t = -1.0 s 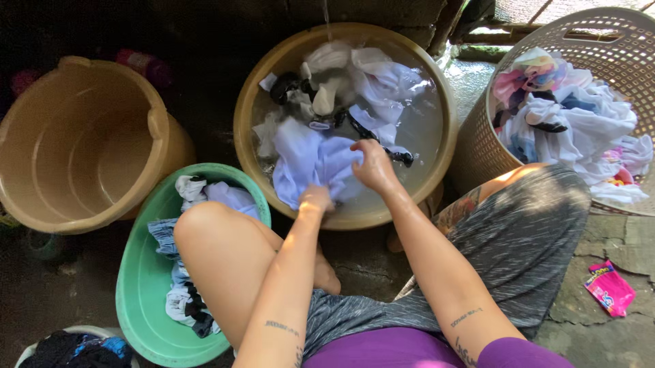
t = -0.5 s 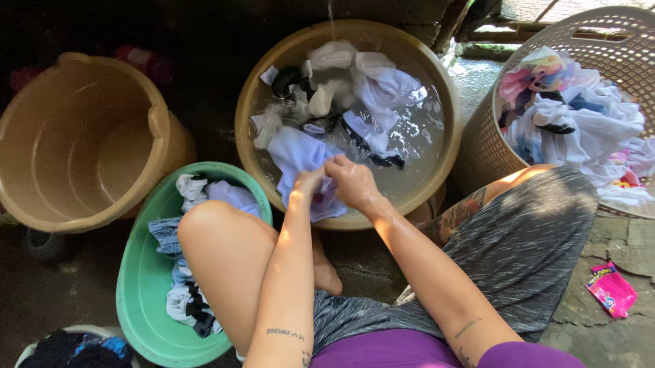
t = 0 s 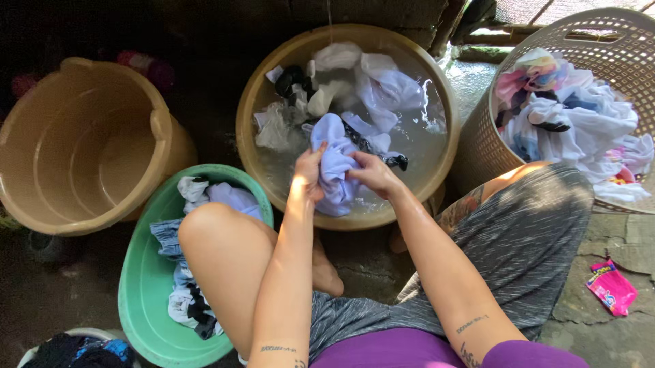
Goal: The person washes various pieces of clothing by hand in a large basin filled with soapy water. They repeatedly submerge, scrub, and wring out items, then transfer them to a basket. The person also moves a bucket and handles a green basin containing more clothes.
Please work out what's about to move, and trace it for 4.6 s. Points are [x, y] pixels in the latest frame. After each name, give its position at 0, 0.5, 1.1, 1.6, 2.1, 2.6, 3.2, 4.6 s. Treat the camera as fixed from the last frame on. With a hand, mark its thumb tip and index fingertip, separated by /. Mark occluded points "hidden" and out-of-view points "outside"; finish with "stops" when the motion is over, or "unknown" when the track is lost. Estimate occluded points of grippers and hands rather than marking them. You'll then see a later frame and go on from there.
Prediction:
lavender garment: [334, 166] [342, 170] [349, 178] [348, 171] [359, 188] [354, 187] [381, 111] [339, 176]
left hand: [322, 140]/[332, 142] [367, 168]/[354, 151] [335, 163]/[333, 138] [344, 178]/[343, 159] [332, 193]/[332, 182] [326, 188]/[332, 183] [383, 132]/[384, 105] [354, 197]/[324, 144]
right hand: [344, 173]/[339, 161] [364, 142]/[366, 145] [371, 157]/[357, 140] [361, 172]/[357, 153] [339, 193]/[342, 187] [375, 183]/[361, 170] [370, 137]/[400, 65] [334, 156]/[323, 138]

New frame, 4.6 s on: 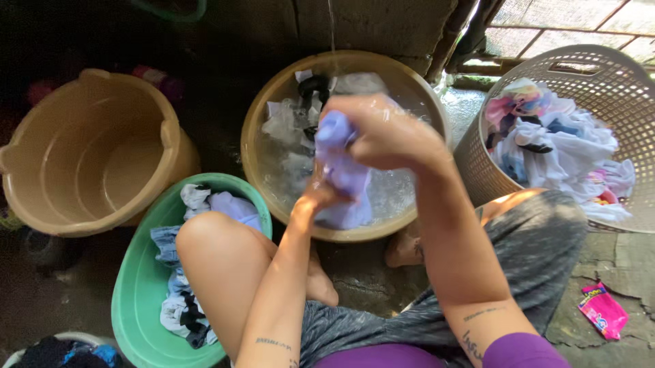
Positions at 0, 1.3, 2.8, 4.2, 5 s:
lavender garment: [342, 172] [358, 153] [426, 137] [597, 62] [597, 62]
pale lilac-white garment: [381, 107] [381, 107] [381, 107] [361, 149] [364, 178]
left hand: [355, 197]/[328, 146] [330, 134]/[347, 130] [399, 163]/[402, 143] [341, 144]/[362, 149] [329, 193]/[326, 174]
right hand: [341, 145]/[331, 130] [387, 136]/[374, 134] [449, 94]/[442, 89] [376, 131]/[370, 121] [421, 129]/[416, 133]

